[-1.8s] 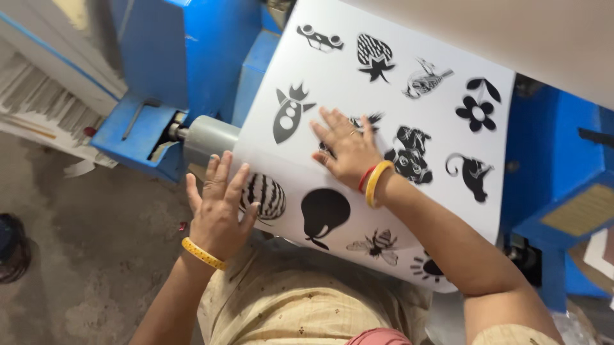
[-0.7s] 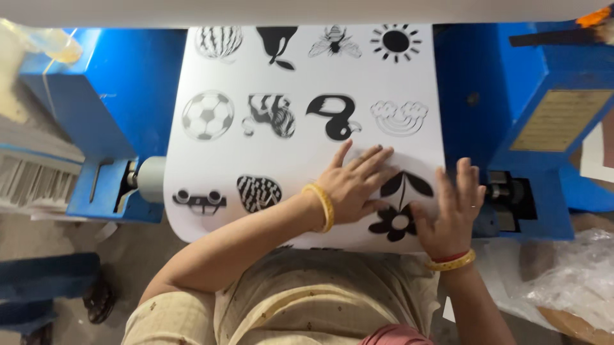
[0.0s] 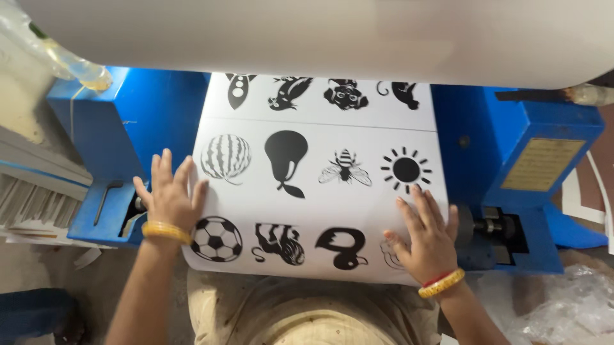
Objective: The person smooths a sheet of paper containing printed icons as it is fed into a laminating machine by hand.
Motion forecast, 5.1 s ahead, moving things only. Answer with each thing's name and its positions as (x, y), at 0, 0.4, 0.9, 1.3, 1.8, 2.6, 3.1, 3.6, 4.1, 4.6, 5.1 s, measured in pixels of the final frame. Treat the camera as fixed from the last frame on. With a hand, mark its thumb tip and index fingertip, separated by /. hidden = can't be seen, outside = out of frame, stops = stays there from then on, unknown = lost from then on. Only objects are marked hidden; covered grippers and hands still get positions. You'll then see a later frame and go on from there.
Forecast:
left hand: (204, 181)/(187, 158) (221, 242)/(204, 217) (221, 251)/(206, 224) (302, 222)/(299, 192) (378, 193)/(376, 158) (222, 246)/(195, 212) (220, 256)/(194, 224) (272, 240)/(261, 205) (386, 214)/(388, 177) (231, 169)/(213, 148) (204, 247)/(179, 223)
right hand: (385, 233)/(400, 200) (270, 235)/(259, 197) (375, 119)/(388, 95) (416, 218)/(434, 188) (411, 246)/(425, 215) (298, 262)/(282, 222) (319, 134)/(320, 108) (447, 192)/(462, 164) (416, 235)/(430, 208) (397, 233)/(410, 201) (278, 197)/(270, 163)

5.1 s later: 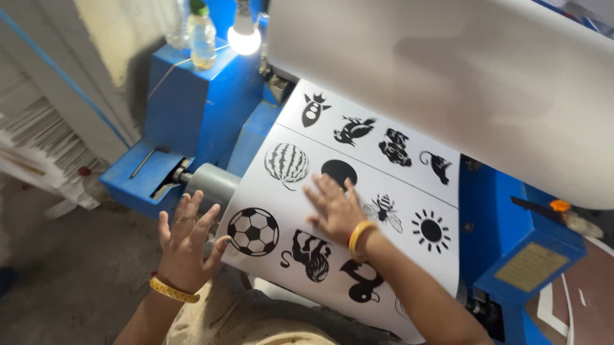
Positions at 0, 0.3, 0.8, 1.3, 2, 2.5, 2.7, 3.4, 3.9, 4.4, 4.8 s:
left hand: (227, 239)/(216, 208) (224, 254)/(215, 221) (302, 265)/(306, 233) (369, 319)/(393, 293) (298, 187)/(289, 154) (233, 236)/(219, 209) (233, 239)/(221, 213) (235, 253)/(227, 225) (338, 281)/(346, 250) (377, 250)/(385, 215) (257, 177)/(241, 148)
right hand: (305, 218)/(305, 186) (358, 170)/(364, 152) (434, 246)/(450, 230) (413, 301)/(440, 283) (409, 308)/(433, 285) (341, 299)/(345, 258) (309, 290)/(304, 250) (406, 189)/(418, 173) (442, 301)/(464, 277) (428, 309)/(449, 286) (424, 300)/(442, 278)

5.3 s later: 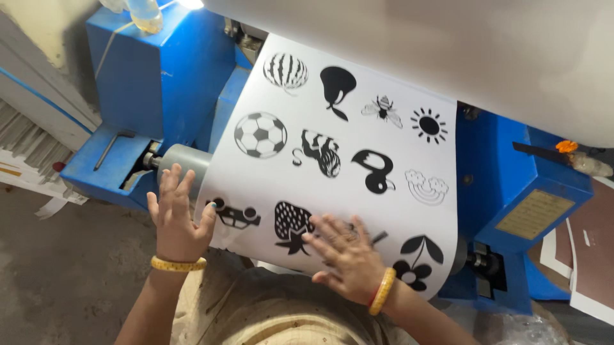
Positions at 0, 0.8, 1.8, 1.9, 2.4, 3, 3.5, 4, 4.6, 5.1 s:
left hand: (210, 208)/(191, 173) (211, 223)/(196, 192) (352, 195)/(354, 159) (315, 167)/(306, 134) (218, 203)/(191, 166) (212, 225)/(182, 187) (261, 226)/(253, 192) (379, 270)/(392, 241) (259, 142)/(241, 114) (215, 219)/(188, 186)
right hand: (312, 276)/(307, 234) (420, 168)/(434, 148) (399, 266)/(415, 242) (399, 268)/(418, 243) (332, 263)/(338, 228) (317, 165)/(320, 135) (444, 207)/(467, 184) (416, 268)/(436, 238) (407, 267)/(428, 235) (307, 245)/(303, 202)

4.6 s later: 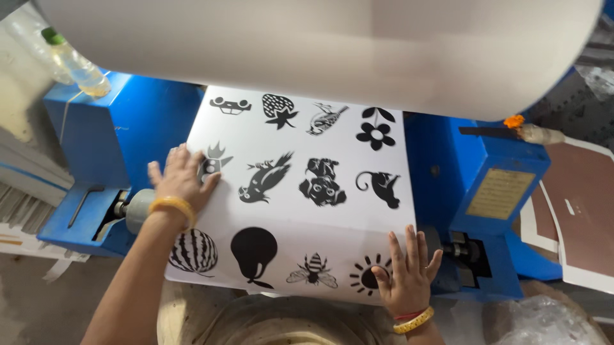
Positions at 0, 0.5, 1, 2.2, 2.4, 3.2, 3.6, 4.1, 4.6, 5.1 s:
left hand: (218, 174)/(200, 151) (184, 253)/(155, 227) (175, 258)/(150, 234) (340, 232)/(341, 196) (266, 184)/(259, 158) (168, 254)/(147, 233) (171, 262)/(153, 241) (302, 269)/(305, 244) (337, 214)/(336, 180) (188, 190)/(161, 166)
right hand: (375, 268)/(391, 233) (276, 263)/(267, 223) (307, 158)/(312, 134) (375, 276)/(390, 252) (372, 278)/(386, 250) (255, 222)/(255, 183) (363, 172)/(379, 146) (376, 252)/(386, 229) (373, 274)/(383, 251) (342, 271)/(349, 236)

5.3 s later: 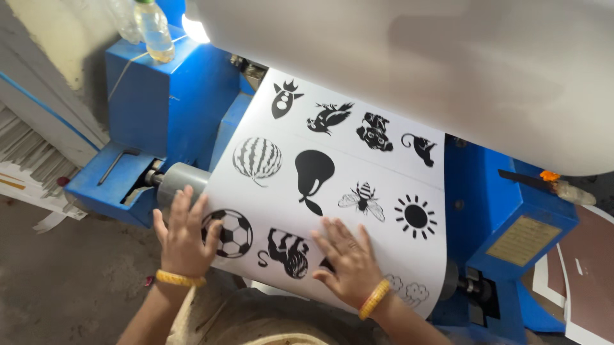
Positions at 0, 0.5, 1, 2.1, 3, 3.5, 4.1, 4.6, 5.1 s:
left hand: (220, 222)/(203, 196) (200, 241)/(186, 213) (249, 233)/(245, 209) (396, 241)/(400, 206) (221, 242)/(202, 209) (200, 257)/(189, 227) (300, 263)/(306, 233) (377, 267)/(391, 236) (236, 168)/(225, 151)
right hand: (311, 273)/(315, 231) (329, 158)/(336, 136) (401, 235)/(412, 231) (371, 301)/(394, 270) (293, 249)/(299, 203) (346, 164)/(356, 143) (396, 266)/(414, 241) (390, 293)/(401, 272) (387, 283)/(398, 260)

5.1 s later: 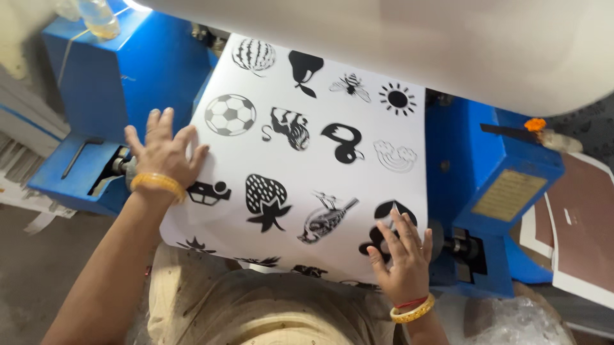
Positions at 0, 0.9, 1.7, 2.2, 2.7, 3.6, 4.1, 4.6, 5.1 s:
left hand: (205, 147)/(192, 130) (179, 230)/(162, 205) (317, 242)/(322, 212) (289, 158)/(282, 128) (191, 211)/(168, 181) (231, 225)/(225, 193) (345, 257)/(358, 229) (292, 181)/(286, 149) (191, 225)/(178, 201)
right hand: (369, 248)/(380, 225) (307, 143)/(317, 118) (370, 253)/(384, 229) (370, 261)/(384, 235) (304, 230)/(309, 189) (405, 197)/(426, 172) (368, 259)/(392, 229) (371, 260)/(393, 230) (274, 258)/(272, 212)

